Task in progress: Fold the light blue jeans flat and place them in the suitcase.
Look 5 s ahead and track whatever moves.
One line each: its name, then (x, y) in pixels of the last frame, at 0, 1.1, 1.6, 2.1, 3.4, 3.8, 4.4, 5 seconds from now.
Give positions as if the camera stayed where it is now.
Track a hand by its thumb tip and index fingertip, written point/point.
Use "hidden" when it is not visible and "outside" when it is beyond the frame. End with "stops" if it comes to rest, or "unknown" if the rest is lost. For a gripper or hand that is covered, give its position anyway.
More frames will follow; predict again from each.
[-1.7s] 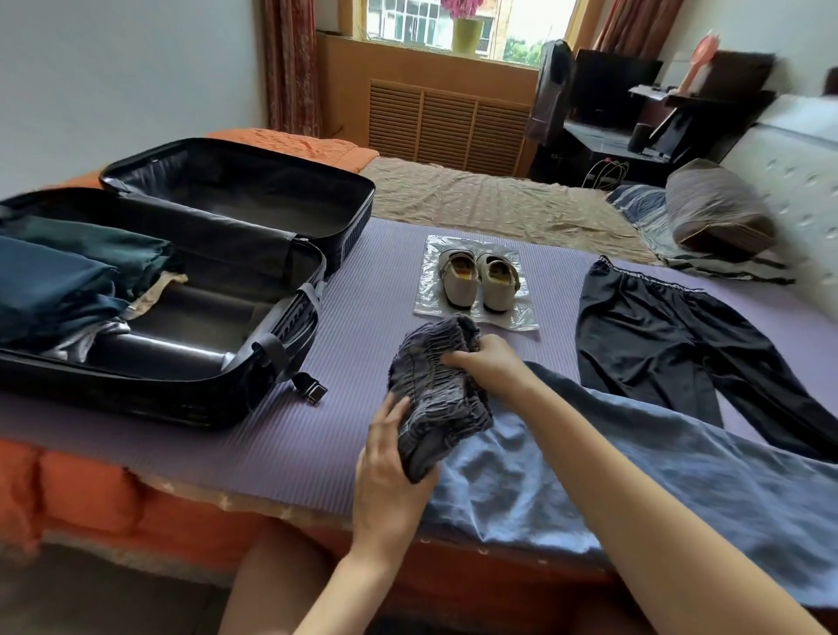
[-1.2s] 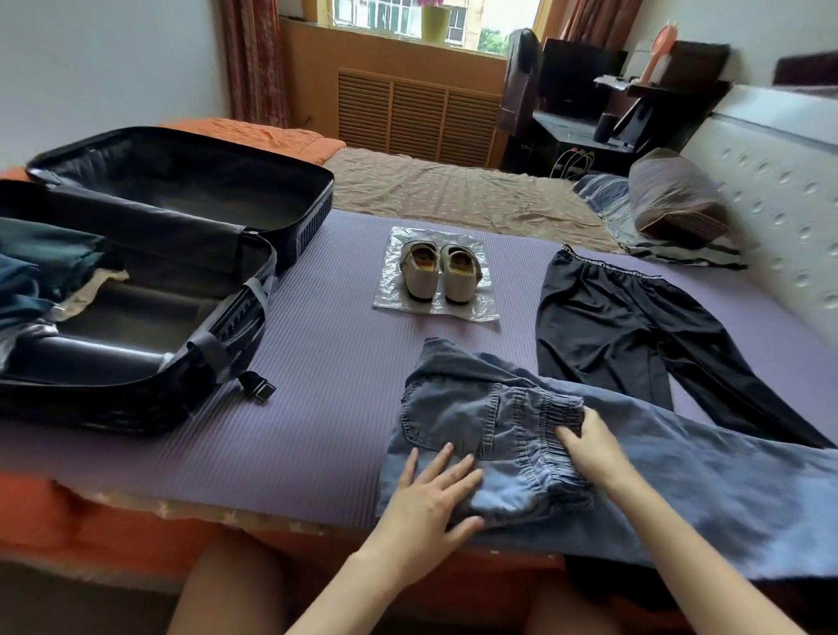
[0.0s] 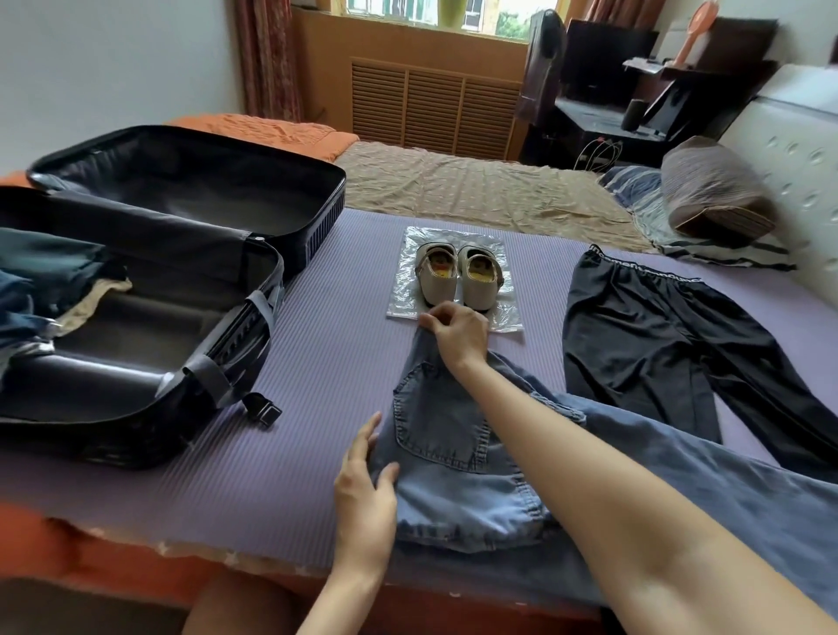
light blue jeans: (576, 491) (523, 441) (523, 450) (471, 435) (475, 442) (440, 438) (427, 439) (424, 437)
left hand: (395, 462)/(380, 407) (369, 481)/(373, 443) (395, 451)/(390, 426) (626, 484)/(613, 440) (532, 405)/(537, 389) (508, 417)/(514, 400) (497, 404)/(510, 381) (529, 423)/(521, 375)
right hand: (420, 310)/(424, 315) (426, 433)/(429, 402) (463, 436)/(472, 397) (781, 508)/(814, 501) (608, 432)/(635, 438) (533, 470)/(535, 455) (597, 499)/(598, 444) (599, 477)/(605, 444)

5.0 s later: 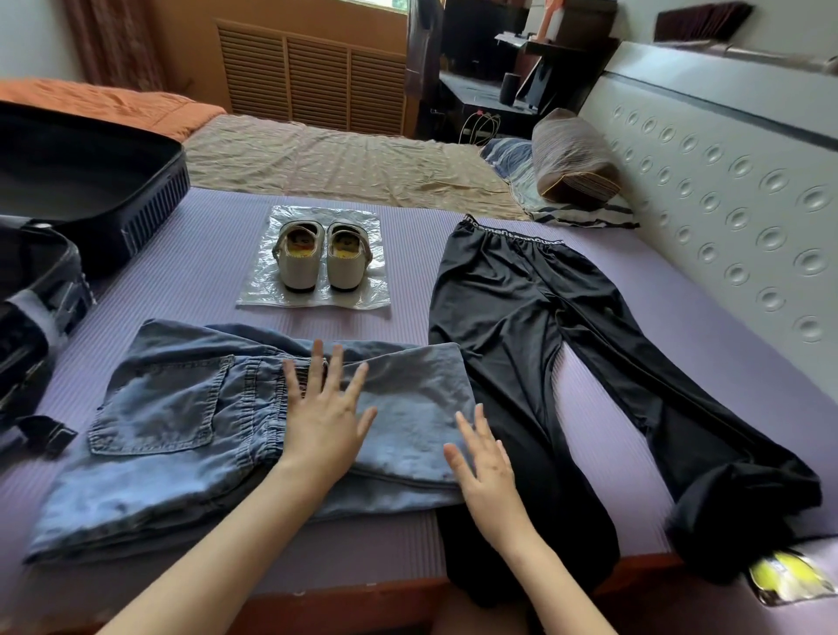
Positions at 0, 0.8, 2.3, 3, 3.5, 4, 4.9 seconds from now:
light blue jeans: (255, 432) (280, 431) (286, 427) (261, 426) (281, 431) (258, 424) (180, 425)
left hand: (375, 399)/(365, 350) (265, 498)/(232, 389) (85, 497)/(56, 453) (136, 448)/(156, 409) (316, 465)/(328, 401) (246, 426)/(250, 359) (46, 462)/(33, 429)
right hand: (438, 441)/(456, 406) (304, 404)/(326, 384) (140, 342)/(182, 330) (219, 363)/(228, 319) (464, 426)/(470, 432) (433, 349)/(436, 350) (70, 422)/(97, 391)

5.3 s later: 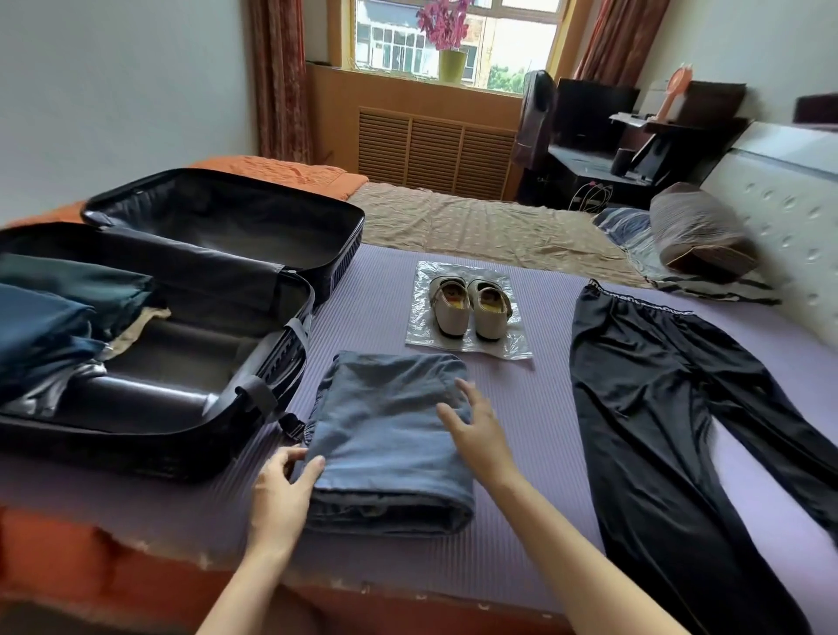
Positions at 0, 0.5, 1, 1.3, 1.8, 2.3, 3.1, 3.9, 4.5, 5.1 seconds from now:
light blue jeans: (390, 439) (407, 443) (463, 448) (475, 446) (453, 448) (457, 450) (459, 443) (470, 436) (466, 445) (461, 455)
left hand: (322, 460)/(312, 456) (343, 492)/(301, 449) (381, 406)/(355, 381) (397, 398)/(387, 385) (341, 432)/(339, 424) (408, 423)/(393, 388) (412, 355)/(389, 348) (415, 362)/(405, 363) (396, 402)/(374, 378) (398, 437)/(387, 399)
right hand: (434, 406)/(451, 377) (453, 432)/(479, 405) (478, 468)/(467, 418) (455, 528)/(449, 474) (436, 556)/(428, 514) (475, 498)/(475, 444) (520, 438)/(538, 414) (510, 429)/(558, 405) (507, 478)/(548, 425) (515, 484)/(519, 446)

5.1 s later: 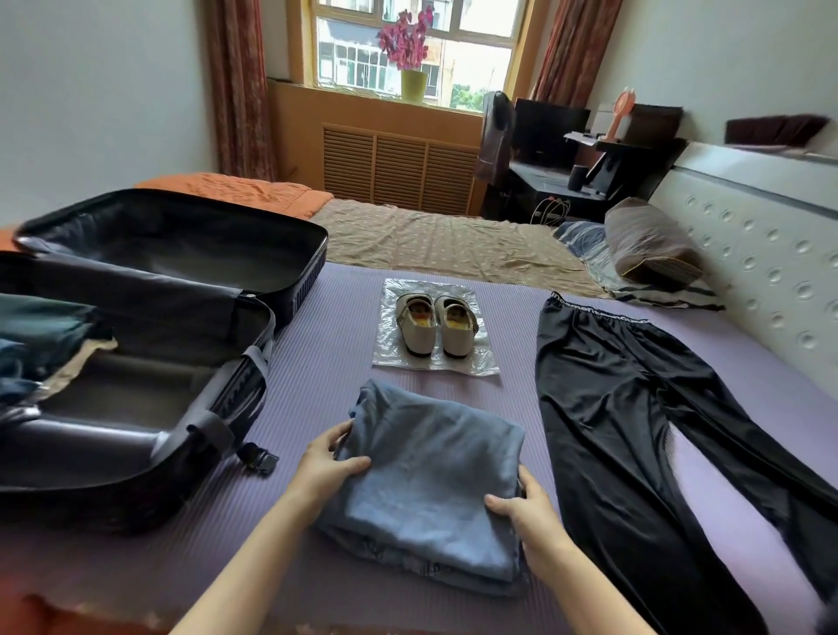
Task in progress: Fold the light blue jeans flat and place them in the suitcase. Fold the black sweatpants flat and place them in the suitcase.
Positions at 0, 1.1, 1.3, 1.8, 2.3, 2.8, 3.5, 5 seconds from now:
light blue jeans: (428, 482) (135, 343) (148, 359) (154, 363) (170, 354) stops
black sweatpants: (652, 419) (652, 419) (652, 419) (652, 419) (652, 419) (662, 412) (646, 425) (562, 474)
left hand: (365, 466)/(353, 425) (77, 338)/(81, 304) (86, 339)/(97, 309) (169, 342)/(168, 319) (400, 364)/(401, 357) (511, 436)/(515, 417) (543, 459)/(537, 461) (427, 443)/(421, 426)
right hand: (485, 506)/(488, 466) (197, 348)/(235, 294) (185, 381)/(219, 322) (214, 354)/(240, 311) (474, 395)/(490, 368) (556, 483)/(547, 491) (617, 468)/(622, 436) (566, 400)/(594, 380)

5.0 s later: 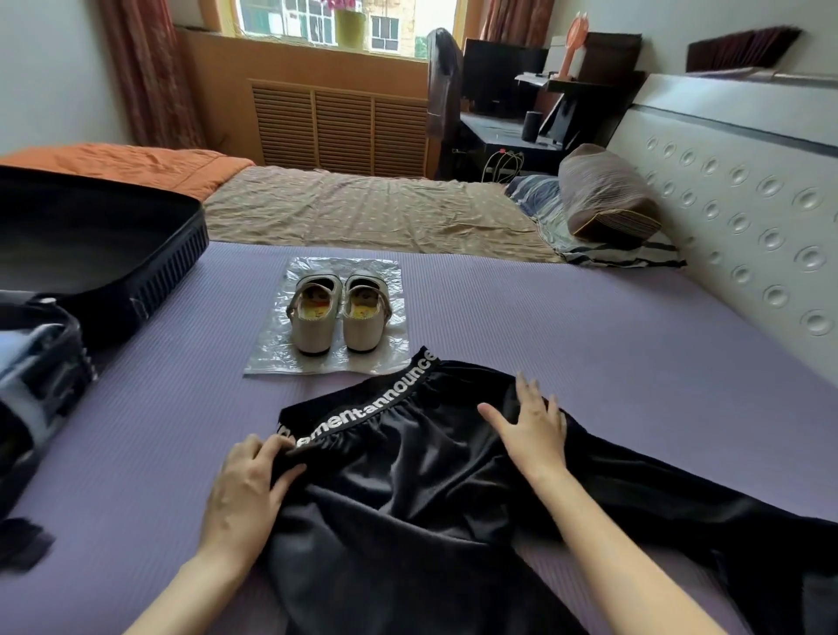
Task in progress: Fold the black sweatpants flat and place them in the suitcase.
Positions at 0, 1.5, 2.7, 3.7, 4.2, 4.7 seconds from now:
black sweatpants: (471, 504) (372, 497) (271, 484) (302, 485) (323, 490) (335, 482)
left hand: (299, 477)/(291, 455) (184, 447)/(187, 434) (163, 486)/(146, 451) (108, 514)/(91, 539) (240, 456)/(239, 475) (295, 443)/(274, 400)
right hand: (482, 403)/(521, 372) (381, 332)/(372, 337) (187, 349)/(187, 331) (129, 467)/(161, 415) (376, 405)/(380, 387) (493, 386)/(498, 386)

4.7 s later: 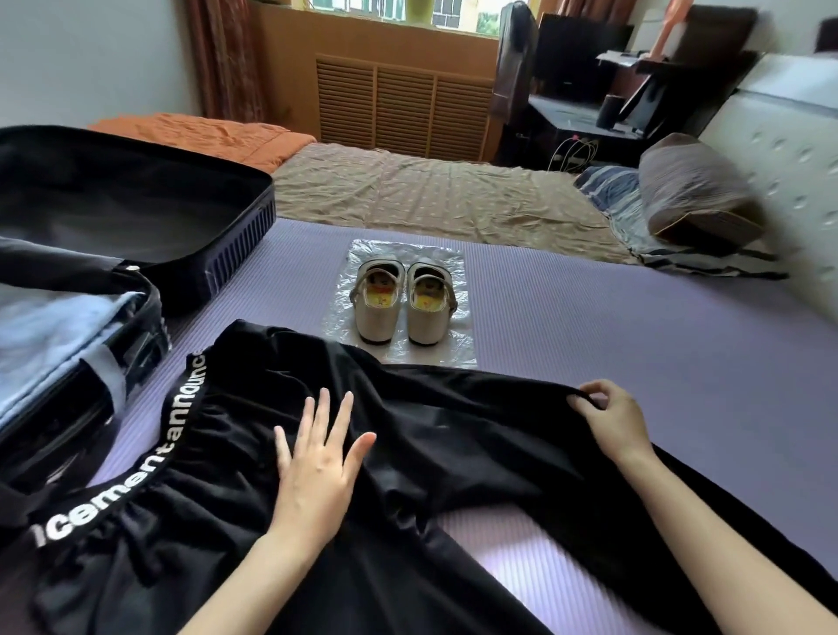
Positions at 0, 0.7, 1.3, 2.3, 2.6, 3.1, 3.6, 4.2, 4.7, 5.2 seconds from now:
black sweatpants: (399, 484) (390, 473) (381, 471) (404, 454) (401, 452) (439, 498) (432, 555) (484, 586) (476, 549) (504, 544)
left hand: (365, 441)/(339, 390) (411, 447)/(381, 398) (532, 470)/(522, 412) (586, 480)/(558, 415) (582, 478)/(559, 416) outside outside (630, 533)/(633, 531) outside/(605, 535) (611, 588)/(571, 544)
right hand: (568, 398)/(573, 399) (560, 420)/(573, 392) (700, 491)/(747, 473) (717, 461)/(757, 432) (716, 458)/(755, 426) outside/(682, 623) outside outside outside outside

